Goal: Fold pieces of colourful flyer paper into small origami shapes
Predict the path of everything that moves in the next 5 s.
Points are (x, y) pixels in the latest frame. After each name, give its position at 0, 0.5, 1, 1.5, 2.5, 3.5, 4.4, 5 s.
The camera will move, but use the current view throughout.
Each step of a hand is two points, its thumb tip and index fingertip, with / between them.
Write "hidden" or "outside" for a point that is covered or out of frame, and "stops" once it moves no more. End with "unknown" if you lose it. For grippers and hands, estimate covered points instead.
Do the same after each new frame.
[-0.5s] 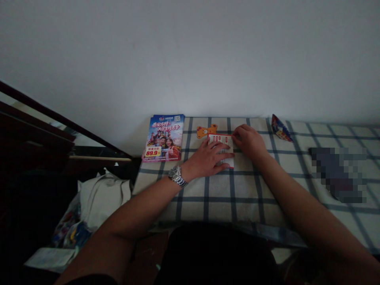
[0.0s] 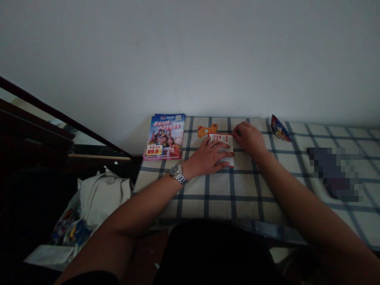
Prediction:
left hand: (229, 165)/(234, 155) (228, 163)/(234, 155) (227, 161)/(233, 153) (226, 157)/(228, 154) (224, 160)/(228, 155) stops
right hand: (235, 132)/(234, 134) (235, 140)/(235, 142) (234, 143)/(234, 143) (234, 149)/(234, 148) (234, 166)/(232, 156) (235, 165)/(232, 157) (235, 143)/(231, 136) (234, 144)/(234, 143)

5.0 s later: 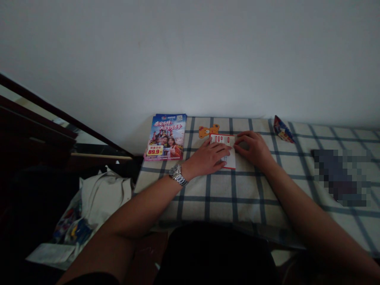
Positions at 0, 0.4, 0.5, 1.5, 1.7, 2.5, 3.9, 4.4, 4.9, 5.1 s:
left hand: (225, 163)/(230, 157) (225, 163)/(228, 157) (225, 163)/(229, 157) (226, 166)/(229, 158) (227, 165)/(230, 157) (227, 165)/(230, 157) (220, 153)/(226, 145) (220, 149)/(224, 139) stops
right hand: (236, 145)/(235, 144) (236, 148)/(236, 145) (235, 150)/(235, 146) (234, 165)/(230, 152) (233, 169)/(230, 154) (235, 169)/(232, 156) (237, 155)/(230, 150) (235, 151)/(233, 151) (235, 150)/(235, 154) (235, 148)/(236, 146)

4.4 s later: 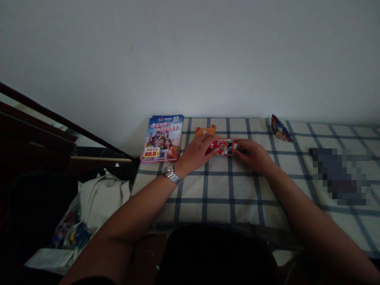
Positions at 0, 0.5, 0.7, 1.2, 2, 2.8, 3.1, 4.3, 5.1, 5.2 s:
left hand: (217, 149)/(221, 140) (217, 150)/(220, 141) (217, 151)/(220, 142) (217, 150)/(221, 144) (218, 152)/(223, 147) (217, 151)/(222, 146) (217, 151)/(222, 150) (218, 149)/(219, 145) stops

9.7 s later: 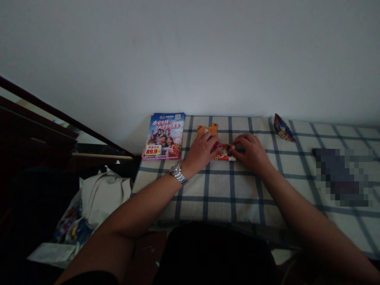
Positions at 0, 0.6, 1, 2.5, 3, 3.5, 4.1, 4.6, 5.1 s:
red and white folded flyer paper: (222, 152) (223, 153) (223, 151) (225, 154) (227, 160) (225, 162) (225, 160) stops
left hand: (218, 149)/(220, 144) (217, 145)/(221, 145) (217, 143)/(221, 143) (223, 147)/(222, 147) (225, 149)/(228, 145) (223, 147)/(225, 145) (222, 146)/(223, 144) stops

